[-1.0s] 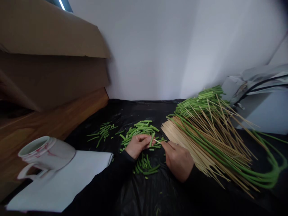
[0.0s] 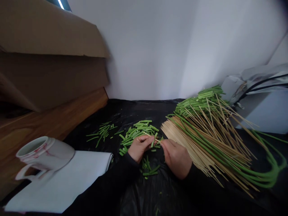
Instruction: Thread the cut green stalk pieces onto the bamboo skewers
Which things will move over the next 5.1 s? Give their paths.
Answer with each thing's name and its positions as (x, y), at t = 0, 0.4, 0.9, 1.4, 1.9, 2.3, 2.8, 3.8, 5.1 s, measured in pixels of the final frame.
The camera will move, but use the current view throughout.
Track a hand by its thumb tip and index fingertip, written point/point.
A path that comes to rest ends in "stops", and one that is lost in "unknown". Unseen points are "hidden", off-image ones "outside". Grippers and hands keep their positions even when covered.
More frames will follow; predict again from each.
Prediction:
bamboo skewer: (157, 140) (159, 136) (161, 134) (160, 134) (157, 137) (157, 137) (157, 136) (157, 138) (154, 141)
cut green stalk piece: (153, 141) (161, 138) (164, 137) (163, 138) (161, 140) (161, 140) (161, 140) (161, 142) (157, 144)
cut green stalk piece: hidden hidden hidden (146, 132) (144, 134) (143, 134) (142, 132) (144, 135) (154, 143)
left hand: (156, 138)/(157, 143) (154, 136)/(156, 136) (154, 147)/(153, 146) (149, 134)/(149, 131) (147, 132)/(145, 130) (146, 130)/(144, 128) (145, 130)/(144, 128) (146, 132)/(146, 131) (156, 141)/(154, 142)
right hand: (163, 144)/(160, 148) (167, 142)/(163, 141) (170, 140)/(166, 138) (170, 141)/(165, 138) (168, 143)/(163, 140) (168, 143)/(163, 140) (167, 143)/(163, 140) (168, 145)/(163, 143) (165, 147)/(160, 147)

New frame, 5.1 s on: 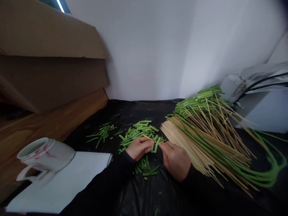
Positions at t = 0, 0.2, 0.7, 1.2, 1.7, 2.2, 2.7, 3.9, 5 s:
bamboo skewer: (153, 141) (153, 141) (158, 135) (157, 136) (155, 138) stops
cut green stalk piece: (157, 145) (157, 144) (162, 140) stops
cut green stalk piece: (154, 143) (154, 144) (161, 139) (160, 140) stops
cut green stalk piece: hidden hidden hidden hidden (143, 130) (143, 131) (143, 132) (144, 134) (157, 139)
left hand: (155, 141)/(154, 143) (157, 144)/(156, 142) (141, 136)/(139, 136) (143, 136)/(142, 137) (144, 132)/(145, 130) (144, 131)/(146, 129) (144, 132)/(145, 129) (145, 133)/(146, 133) (144, 132)/(145, 131)
right hand: (165, 147)/(160, 147) (163, 147)/(160, 148) (169, 143)/(165, 142) (168, 143)/(164, 143) stops

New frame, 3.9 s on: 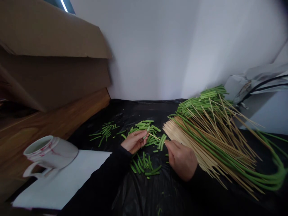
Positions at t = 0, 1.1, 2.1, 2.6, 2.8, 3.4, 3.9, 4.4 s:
cut green stalk piece: (147, 133) (160, 138) (159, 139) stops
left hand: (148, 133)/(148, 133) (147, 131)/(147, 130) (138, 134)/(137, 134) (147, 134)/(146, 132) stops

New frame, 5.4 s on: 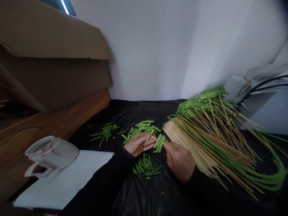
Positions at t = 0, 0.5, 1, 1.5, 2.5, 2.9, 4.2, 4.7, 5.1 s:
cut green stalk piece: (148, 139) (154, 141) (158, 136) (157, 137) (157, 138) (157, 138) (156, 139) stops
cut green stalk piece: hidden hidden hidden hidden (145, 132) (144, 132) (143, 134) (147, 138) (153, 140)
left hand: (151, 135)/(152, 136) (155, 140)/(155, 140) (148, 147)/(147, 146) (145, 159)/(147, 156) (146, 132)/(147, 130) (146, 133)/(145, 129) (146, 133)/(145, 131) (151, 136)/(150, 137) (154, 139)/(153, 139)

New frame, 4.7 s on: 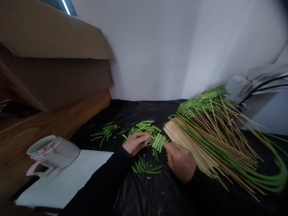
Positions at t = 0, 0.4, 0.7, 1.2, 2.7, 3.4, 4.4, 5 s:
bamboo skewer: (158, 140) (157, 140) (160, 136) (161, 135) (158, 138) stops
cut green stalk piece: (162, 145) (161, 145) (164, 141) (166, 139) (163, 142) (163, 142) stops
cut green stalk piece: (160, 143) (159, 144) (163, 140) (164, 138) (161, 141) (161, 141) stops
cut green stalk piece: (158, 142) (157, 142) (160, 138) (162, 136) (159, 140) (159, 140) stops
cut green stalk piece: (156, 140) (155, 141) (158, 137) (160, 135) (158, 138) (157, 139) stops
cut green stalk piece: (148, 138) (153, 140) (157, 136) (158, 134) (156, 137) (155, 138) stops
left hand: (151, 136)/(151, 137) (154, 139)/(154, 139) (155, 140)/(156, 137) (157, 157)/(159, 155) (147, 131)/(148, 130) (147, 132)/(148, 130) (148, 133)/(149, 132) (148, 133)/(150, 133)
right hand: (168, 147)/(163, 146) (168, 148)/(163, 146) (171, 145)/(166, 143) (173, 143)/(168, 141) (170, 145)/(165, 144) (169, 146)/(165, 145) (170, 147)/(164, 147) (169, 148)/(164, 148)

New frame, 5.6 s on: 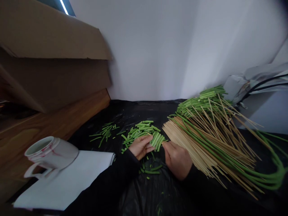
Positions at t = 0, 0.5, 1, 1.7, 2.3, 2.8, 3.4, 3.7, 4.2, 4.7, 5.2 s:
bamboo skewer: (156, 139) (157, 139) (161, 133) (161, 134) (157, 139) (157, 138) (157, 139) (157, 139) (156, 140) (158, 137) (159, 136)
cut green stalk piece: (160, 143) (161, 143) (166, 138) (166, 138) (162, 143) (161, 143) (161, 143) (161, 144) (161, 144) (163, 142) (163, 141)
cut green stalk piece: (158, 142) (159, 141) (164, 136) (164, 137) (160, 142) (159, 142) (159, 142) (159, 143) (158, 143) (161, 141) (161, 140)
cut green stalk piece: (157, 141) (157, 140) (162, 135) (162, 135) (158, 140) (157, 140) (157, 141) (157, 141) (157, 141) (159, 139) (159, 138)
cut green stalk piece: (155, 140) (156, 139) (161, 134) (160, 134) (156, 139) (155, 139) (156, 139) (155, 140) (155, 140) (157, 138) (157, 137)
cut green stalk piece: (153, 139) (154, 138) (159, 133) (158, 133) (154, 138) (154, 138) (154, 138) (154, 139) (153, 139) (155, 137) (156, 136)
cut green stalk piece: (152, 138) (152, 137) (157, 132) (156, 133) (152, 137) (152, 137) (152, 138) (152, 138) (151, 138) (153, 136) (154, 135)
cut green stalk piece: hidden hidden hidden (146, 152) (144, 134) (144, 134) (144, 134) (144, 134) (144, 134) hidden hidden
left hand: (154, 136)/(153, 139) (151, 134)/(152, 137) (151, 149)/(151, 148) (145, 152)/(145, 151) (146, 134)/(145, 132) (145, 133)/(146, 131) (146, 133)/(146, 130) (146, 133)/(146, 132) (145, 134)/(144, 132) (143, 147)/(138, 146) (142, 143)/(140, 143)
right hand: (167, 148)/(162, 146) (168, 146)/(164, 147) (173, 141)/(168, 142) (173, 142)/(167, 141) (168, 146)/(163, 146) (169, 146)/(163, 146) (168, 146)/(163, 146) (168, 147)/(163, 147) (168, 147)/(163, 147) (170, 145)/(165, 145) (170, 144)/(165, 143)

